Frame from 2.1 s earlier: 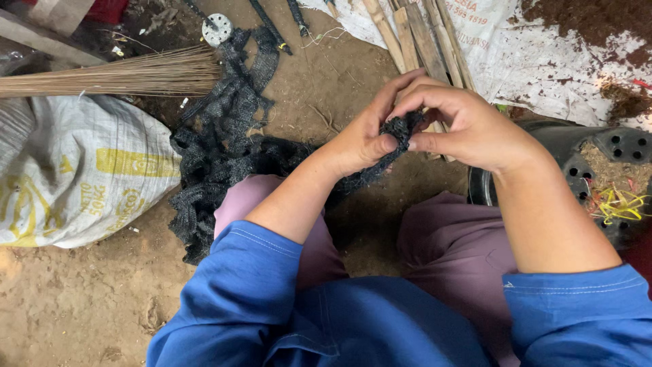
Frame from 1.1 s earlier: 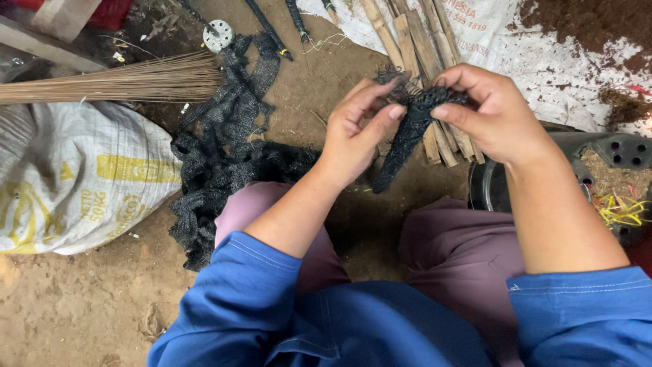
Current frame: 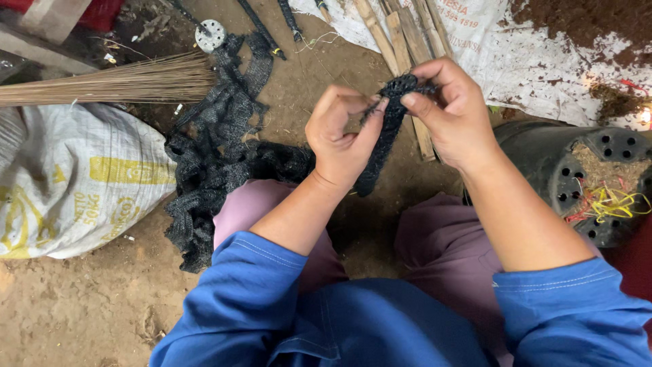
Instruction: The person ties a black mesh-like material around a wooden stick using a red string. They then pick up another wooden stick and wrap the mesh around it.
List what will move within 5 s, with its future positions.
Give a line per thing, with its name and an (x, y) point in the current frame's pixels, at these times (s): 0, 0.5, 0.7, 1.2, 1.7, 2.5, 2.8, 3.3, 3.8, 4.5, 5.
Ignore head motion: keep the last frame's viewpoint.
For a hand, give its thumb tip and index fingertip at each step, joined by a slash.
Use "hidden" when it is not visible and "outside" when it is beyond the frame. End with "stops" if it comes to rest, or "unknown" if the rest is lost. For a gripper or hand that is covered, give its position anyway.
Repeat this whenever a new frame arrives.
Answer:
stick wrapped in black mesh: (385, 133) (390, 124) (386, 129) (378, 138) (409, 140) (432, 125) (432, 123) (432, 123) (429, 145) (428, 159) (417, 142)
red string: hidden hidden hidden hidden hidden hidden hidden (651, 155) (533, 115) (470, 99) (471, 126)
left hand: (382, 105)/(368, 107) (387, 129)/(391, 102) (390, 104)/(391, 93) (392, 117)/(393, 96) (408, 107)/(411, 94) (423, 103)/(426, 91) (419, 100)/(421, 86) (423, 102)/(425, 88) (432, 131)/(438, 108) (446, 145)/(457, 125) (436, 117)/(442, 96)
right hand: (405, 99)/(411, 80) (412, 101)/(419, 82) (408, 99)/(416, 83) (402, 115)/(405, 99) (420, 130)/(428, 90) (623, 172)/(629, 164) (598, 173)/(612, 171) outside (557, 98)/(556, 92) (475, 94)/(489, 109) (481, 131)/(488, 133)

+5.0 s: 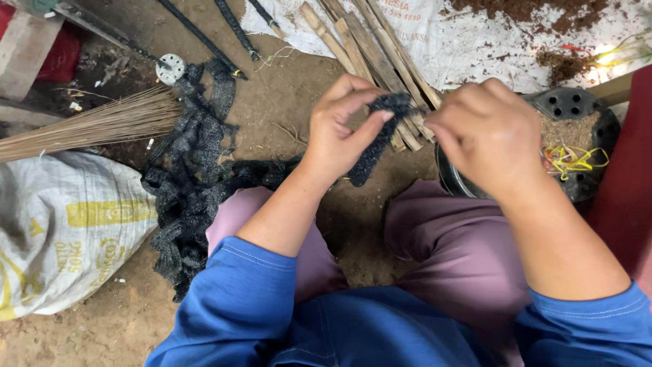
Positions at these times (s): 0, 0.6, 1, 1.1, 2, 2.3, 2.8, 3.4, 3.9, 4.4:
stick wrapped in black mesh: (376, 141) (387, 149) (387, 144) (389, 144) (391, 144) (394, 144) (391, 144) (394, 142) (401, 135) (410, 124)
red string: (420, 118) (409, 122) (402, 124) (403, 123) (398, 99) (393, 95) (400, 100) (408, 108) (403, 111) (418, 120)
left hand: (388, 115)/(390, 95) (404, 119)/(393, 87) (386, 123)/(400, 97) (386, 121)/(402, 104) (399, 106)/(401, 101) (394, 99)/(400, 98) (398, 104)/(401, 103) (398, 110)/(399, 112) (398, 122)/(397, 118) (416, 124)/(411, 117)
right hand: (430, 122)/(436, 122) (416, 123)/(422, 126) (424, 116)/(425, 117) (425, 118)/(431, 119) (418, 123)/(428, 134) (421, 128)/(430, 135) (429, 131)/(442, 136) (427, 131)/(433, 136) (419, 124)/(427, 125) (420, 115)/(428, 112)

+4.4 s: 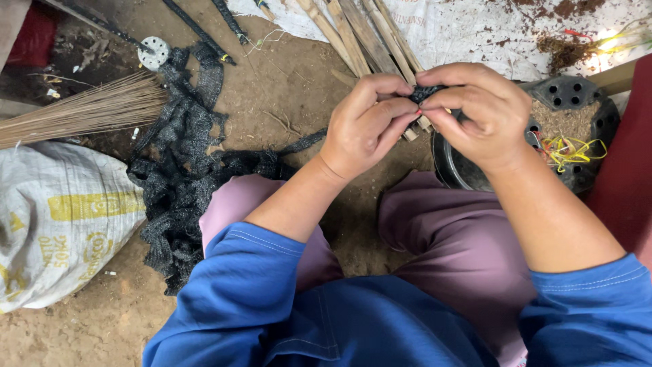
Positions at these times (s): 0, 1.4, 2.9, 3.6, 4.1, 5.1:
stick wrapped in black mesh: (410, 114) (401, 136) (401, 133) (413, 110) (418, 106) (413, 102)
left hand: (416, 115)/(411, 107) (414, 114)/(417, 107) (409, 105)/(406, 103) (407, 115)/(404, 110) (406, 129)/(407, 122) (404, 127)/(402, 120)
right hand: (421, 105)/(429, 101) (412, 114)/(422, 116) (414, 110)/(428, 108) (415, 117)/(423, 111) (408, 125)/(425, 130) (416, 114)/(424, 115)

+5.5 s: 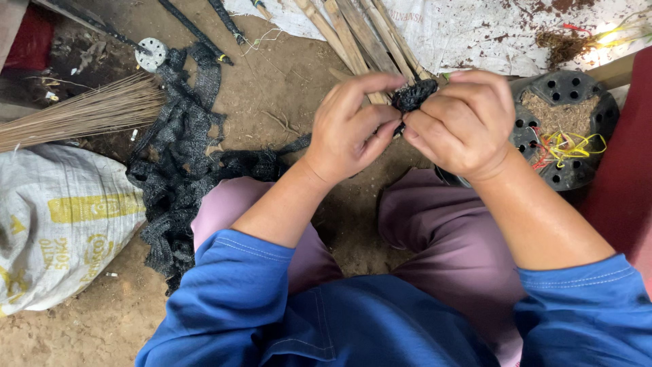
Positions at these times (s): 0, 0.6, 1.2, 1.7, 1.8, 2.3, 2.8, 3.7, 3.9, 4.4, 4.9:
left hand: (397, 121)/(391, 115) (394, 117)/(393, 110) (393, 111)/(388, 105) (393, 110)/(388, 103) (393, 109)/(389, 103) (394, 107)/(390, 105) (391, 106)/(388, 101) (388, 107)/(384, 101) (387, 106)/(382, 103) (382, 99)/(377, 94) (384, 98)/(377, 94)
right hand: (403, 125)/(417, 119) (411, 111)/(415, 110) (410, 103)/(416, 100) (412, 105)/(419, 102) (413, 105)/(419, 102) (418, 96)/(430, 97) (415, 104)/(416, 98) (421, 104)/(426, 102) (426, 104)/(435, 101) (419, 103)/(421, 110) (407, 105)/(411, 107)

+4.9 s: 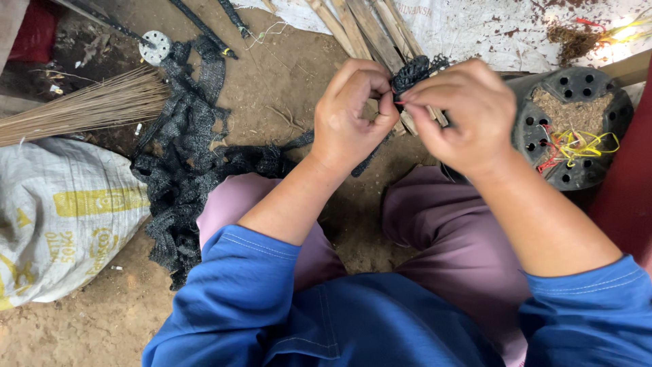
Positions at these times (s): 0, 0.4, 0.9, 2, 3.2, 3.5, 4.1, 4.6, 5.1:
left hand: (389, 93)/(382, 88) (388, 95)/(383, 89) (387, 93)/(383, 89) (391, 104)/(389, 101) (398, 91)/(399, 84) (398, 94)/(393, 79) (400, 100)/(400, 98) (390, 102)/(390, 100) (392, 109)/(393, 101)
right hand: (413, 100)/(417, 102) (421, 99)/(418, 100) (417, 101)/(430, 95) (421, 96)/(430, 93) (410, 98)/(419, 92) (411, 99)/(422, 96) (413, 100)/(424, 101) (410, 109)/(413, 99) (412, 106)/(416, 100)

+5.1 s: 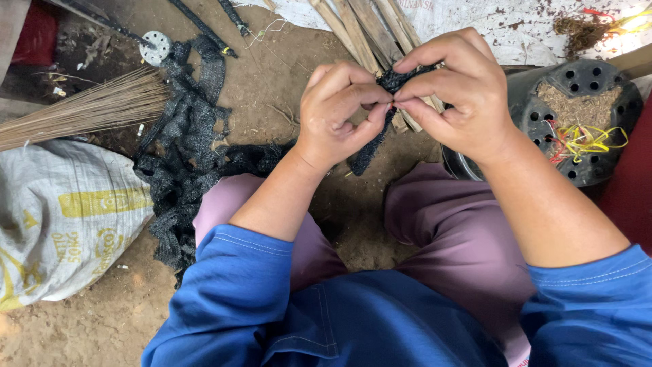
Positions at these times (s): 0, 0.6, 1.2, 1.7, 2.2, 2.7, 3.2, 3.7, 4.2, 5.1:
red string: (393, 102) hidden hidden hidden hidden hidden hidden hidden (390, 80) hidden
left hand: (383, 106)/(384, 98) (381, 107)/(377, 101) (374, 88)/(369, 103) (378, 85)/(378, 86) (381, 90)/(386, 82) (391, 81)/(387, 76) (390, 82)/(388, 75) (386, 82)/(381, 74) (384, 80)/(379, 74) (390, 78)/(385, 76)
right hand: (403, 103)/(406, 97) (401, 109)/(401, 98) (397, 95)/(398, 90) (400, 93)/(399, 86) (404, 87)/(400, 91) (405, 86)/(403, 89) (407, 84)/(411, 87) (399, 80)/(396, 79) (397, 81)/(406, 78) (407, 84)/(408, 85)

